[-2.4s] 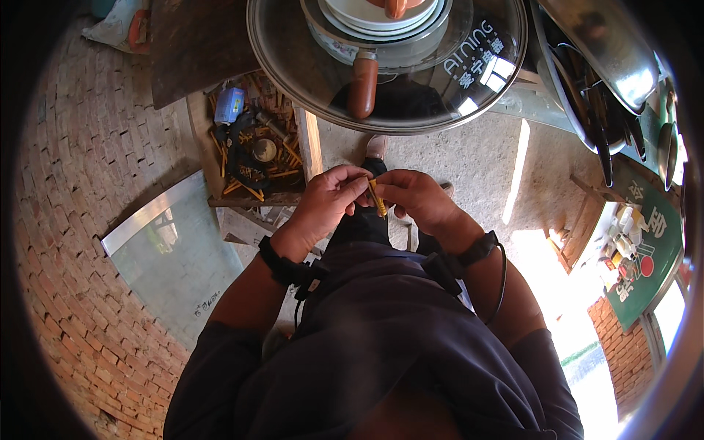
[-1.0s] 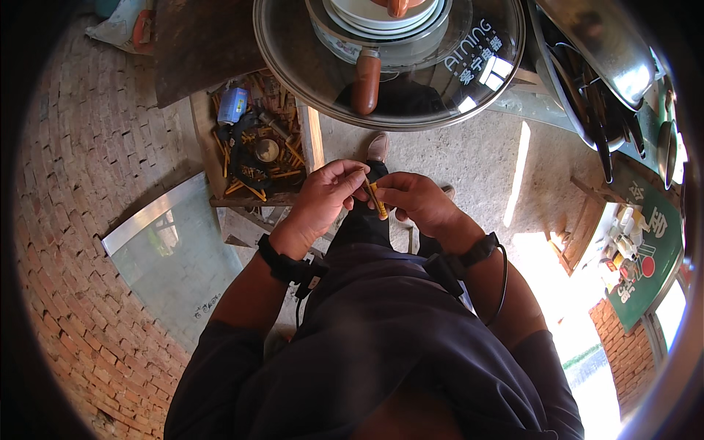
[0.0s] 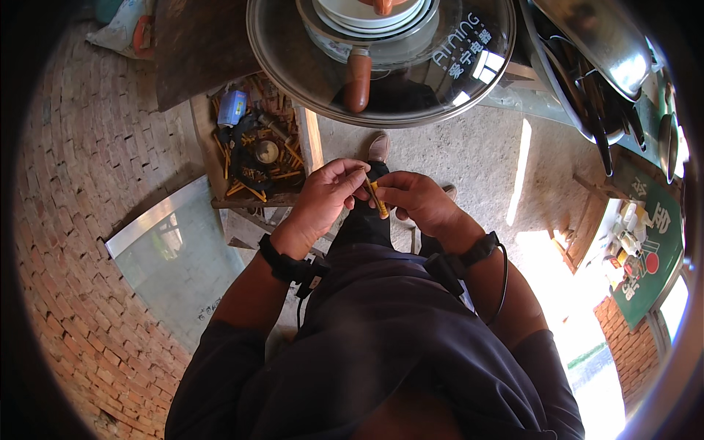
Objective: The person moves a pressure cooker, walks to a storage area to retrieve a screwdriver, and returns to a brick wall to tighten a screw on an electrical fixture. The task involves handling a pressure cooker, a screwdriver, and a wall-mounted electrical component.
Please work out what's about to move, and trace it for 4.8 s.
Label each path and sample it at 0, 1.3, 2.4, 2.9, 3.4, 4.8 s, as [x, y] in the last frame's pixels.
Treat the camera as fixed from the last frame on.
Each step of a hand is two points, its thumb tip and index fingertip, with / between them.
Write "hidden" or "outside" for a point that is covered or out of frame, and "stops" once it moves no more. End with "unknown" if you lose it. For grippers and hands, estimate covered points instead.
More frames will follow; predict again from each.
screw with yellow wall plug: hidden [534, 265] [552, 348] [554, 366] [576, 360] [624, 299]

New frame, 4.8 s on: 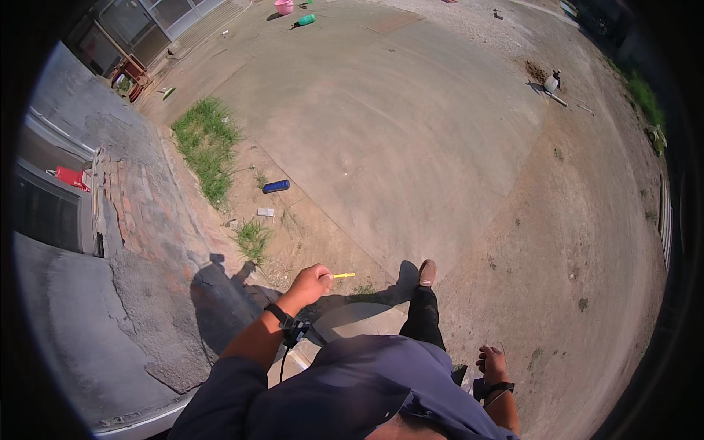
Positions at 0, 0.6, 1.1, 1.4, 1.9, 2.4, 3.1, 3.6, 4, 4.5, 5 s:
screw with yellow wall plug: [342, 275] [327, 198] [298, 85] [295, 68] [266, 31] [258, 24] [233, 15] [227, 17] outside outside outside
left hand: [330, 277]/[330, 279] [319, 199]/[320, 207] [293, 86]/[293, 91] [291, 67]/[292, 73] [262, 31]/[263, 35] [255, 24]/[256, 26] [231, 15]/[231, 18] [225, 17]/[226, 18] [223, 1]/[222, 2] outside [190, 0]/[188, 2]
right hand: [486, 345]/[481, 350] [453, 113]/[452, 118] [411, 66]/[413, 70] [364, 25]/[366, 29] [343, 13]/[346, 16] [302, 0]/[304, 2] outside/[284, 0] outside outside outside outside

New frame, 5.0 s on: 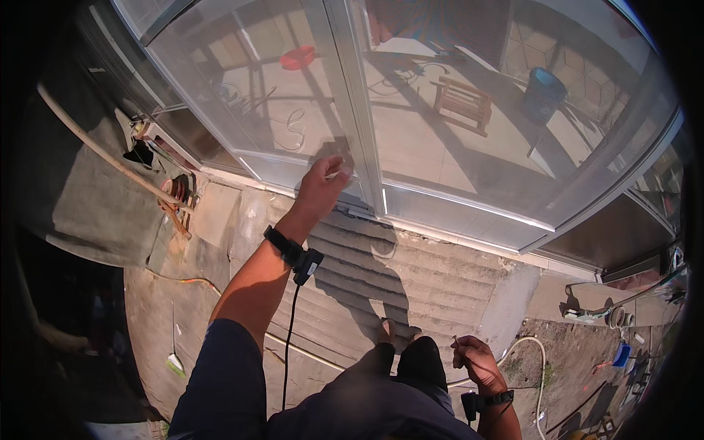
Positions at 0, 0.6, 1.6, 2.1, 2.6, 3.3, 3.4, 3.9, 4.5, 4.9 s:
screw with yellow wall plug: [455, 343] [480, 225] [286, 135] [320, 90] [317, 46] [299, 28] [300, 24] [271, 19] [217, 41] [195, 61]
aluminium-framed screen door: [269, 88] [200, 90] [148, 174] [164, 84] [164, 84] [164, 84] [164, 84] hidden hidden hidden
left hand: [346, 172]/[339, 159] [315, 144]/[303, 143] [220, 299]/[233, 311] [223, 196]/[229, 204] [235, 170]/[244, 180] [253, 92]/[255, 96] [251, 79]/[254, 83] [251, 62]/[254, 65] [213, 50]/[216, 54] [194, 58]/[196, 57]
right hand: [462, 347]/[456, 346] [490, 229]/[483, 231] [282, 139]/[287, 141] [326, 85]/[327, 87] [323, 41]/[324, 44] [302, 24]/[303, 28] [302, 21]/[303, 24] [274, 16]/[273, 18] [220, 37]/[219, 40] [198, 59]/[198, 61]

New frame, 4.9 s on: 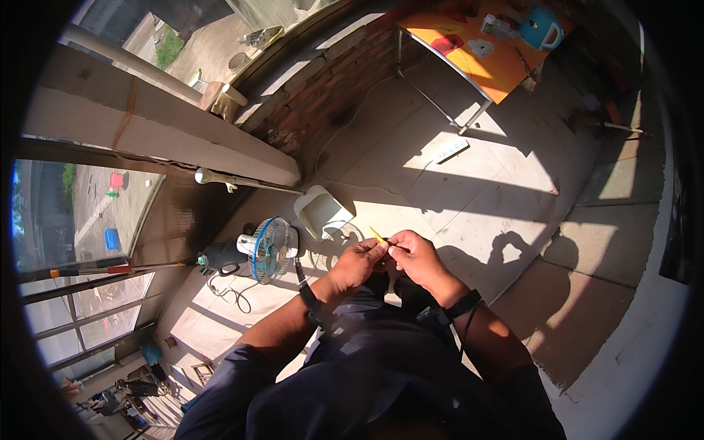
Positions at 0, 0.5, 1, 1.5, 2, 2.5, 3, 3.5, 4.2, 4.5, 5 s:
screw with yellow wall plug: [380, 238] [338, 127] [322, 89] [316, 81] stops
left hand: [385, 243]/[393, 250] [341, 138]/[347, 141] [317, 93]/[321, 95] [313, 88]/[317, 88] [306, 82]/[310, 81] [305, 83]/[308, 82] [311, 86]/[316, 83] [310, 86]/[314, 87] [310, 85]/[316, 86] [309, 86]/[314, 88] [313, 87]/[321, 91]
right hand: [390, 249]/[389, 244] [422, 178]/[422, 177] [418, 141]/[415, 145] [394, 118]/[391, 120] [387, 110]/[383, 110] stops

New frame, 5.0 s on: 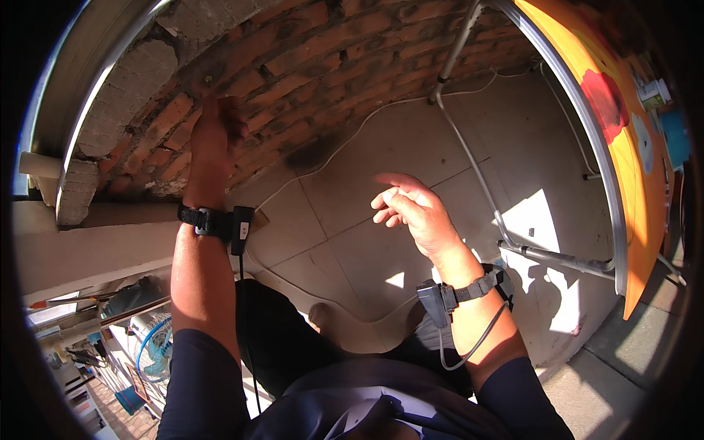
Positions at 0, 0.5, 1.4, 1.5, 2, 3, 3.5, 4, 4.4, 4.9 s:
white power strip cable: [313, 172] [313, 173] [305, 182] [299, 179] [285, 221] [257, 175] [272, 157] [255, 149] [239, 127] [227, 61]
left hand: [220, 97]/[239, 106] [314, 194]/[309, 182] [303, 191]/[302, 191] [297, 191]/[297, 192] [266, 259]/[266, 257] [241, 189]/[245, 189] [225, 209]/[224, 197] [238, 188]/[236, 177] [220, 153]/[223, 151] [194, 103]/[195, 100]
right hand: [390, 194]/[380, 180] [447, 239]/[440, 210] [439, 262]/[436, 234] [437, 261]/[434, 233] [344, 183]/[341, 186] [270, 260]/[272, 248] [286, 140]/[278, 145] [263, 125]/[268, 130] [264, 94]/[259, 107] [257, 40]/[252, 48]

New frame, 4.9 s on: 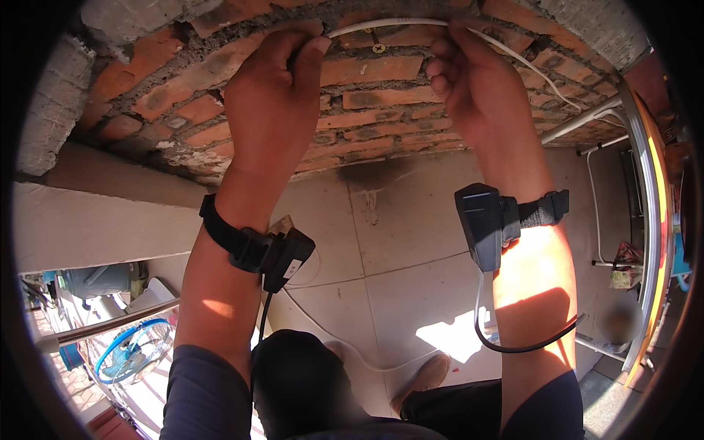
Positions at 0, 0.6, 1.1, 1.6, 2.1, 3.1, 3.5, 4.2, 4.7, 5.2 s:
white power strip cable: [380, 23] [348, 29] [345, 28] [340, 26] [340, 31] hidden hidden hidden hidden hidden
left hand: [325, 50]/[318, 47] [303, 77]/[303, 80] [318, 87]/[310, 75] [307, 92]/[306, 72] [294, 122]/[285, 94] unknown
right hand: [463, 29]/[446, 34] [432, 25]/[410, 37] [437, 34]/[408, 44] [470, 141]/[450, 152] [506, 194]/[488, 203] unknown

